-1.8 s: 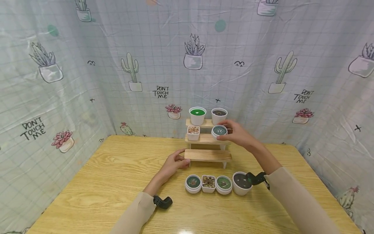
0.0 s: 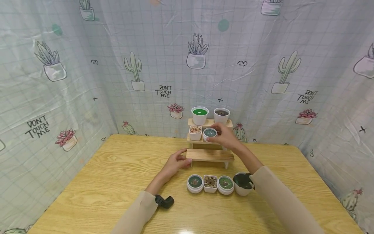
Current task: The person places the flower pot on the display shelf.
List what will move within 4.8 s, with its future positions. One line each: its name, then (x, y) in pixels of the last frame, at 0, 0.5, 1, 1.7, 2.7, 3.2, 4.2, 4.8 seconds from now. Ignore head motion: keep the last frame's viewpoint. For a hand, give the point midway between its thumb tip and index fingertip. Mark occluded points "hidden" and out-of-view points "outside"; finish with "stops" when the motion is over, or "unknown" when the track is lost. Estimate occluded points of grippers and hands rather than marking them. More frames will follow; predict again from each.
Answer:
right hand: (208, 134) (207, 133) (207, 132) (208, 133) (223, 138) (231, 154) (236, 171) (237, 177)

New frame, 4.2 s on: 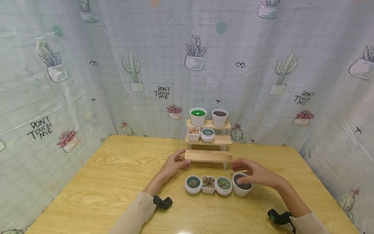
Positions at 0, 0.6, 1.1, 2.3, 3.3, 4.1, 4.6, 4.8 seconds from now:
right hand: (234, 172) (235, 177) (236, 181) (240, 184) (241, 186) (241, 184) (242, 182) (242, 181)

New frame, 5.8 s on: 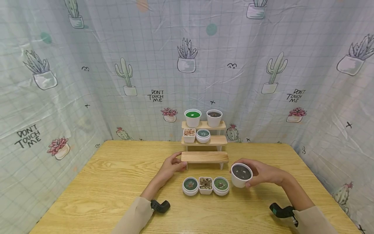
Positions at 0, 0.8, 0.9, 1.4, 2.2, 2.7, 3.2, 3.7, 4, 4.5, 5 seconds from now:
large round white pot with dark top: (241, 174) (241, 170) (241, 170) (241, 167) (242, 162) (242, 160) (243, 159) (242, 157) (240, 155) (237, 150) (233, 146)
right hand: (239, 176) (238, 171) (238, 170) (239, 167) (238, 162) (238, 161) (239, 159) (238, 156) (236, 155) (233, 149) (229, 145)

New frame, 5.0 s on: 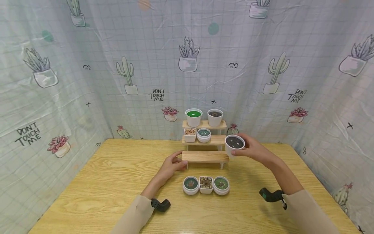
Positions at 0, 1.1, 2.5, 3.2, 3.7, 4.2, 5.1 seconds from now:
large round white pot with dark top: (234, 146) (228, 137) (222, 132) stops
right hand: (230, 145) (225, 137) (220, 130) stops

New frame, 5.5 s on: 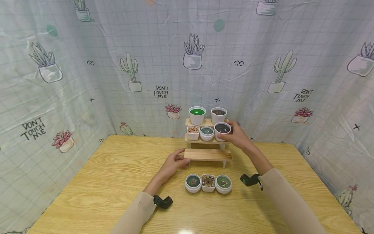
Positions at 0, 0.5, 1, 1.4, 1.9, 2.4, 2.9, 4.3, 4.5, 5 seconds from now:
right hand: (221, 129) (221, 130) (222, 130) (223, 132) (230, 134) (234, 144) (228, 158) (222, 179) (222, 180) (221, 183)

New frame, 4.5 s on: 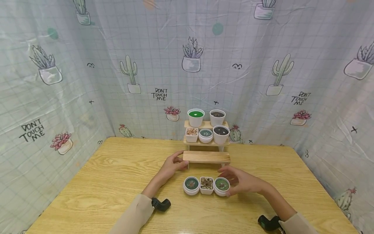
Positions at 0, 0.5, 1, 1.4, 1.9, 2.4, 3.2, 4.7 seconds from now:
small round white pot with olive-green top: (222, 186) (222, 187) (222, 187) (222, 186) (223, 184) (224, 182) (224, 178) (213, 159)
right hand: (221, 182) (220, 185) (219, 187) (220, 187) (221, 185) (221, 183) (221, 178) (209, 159)

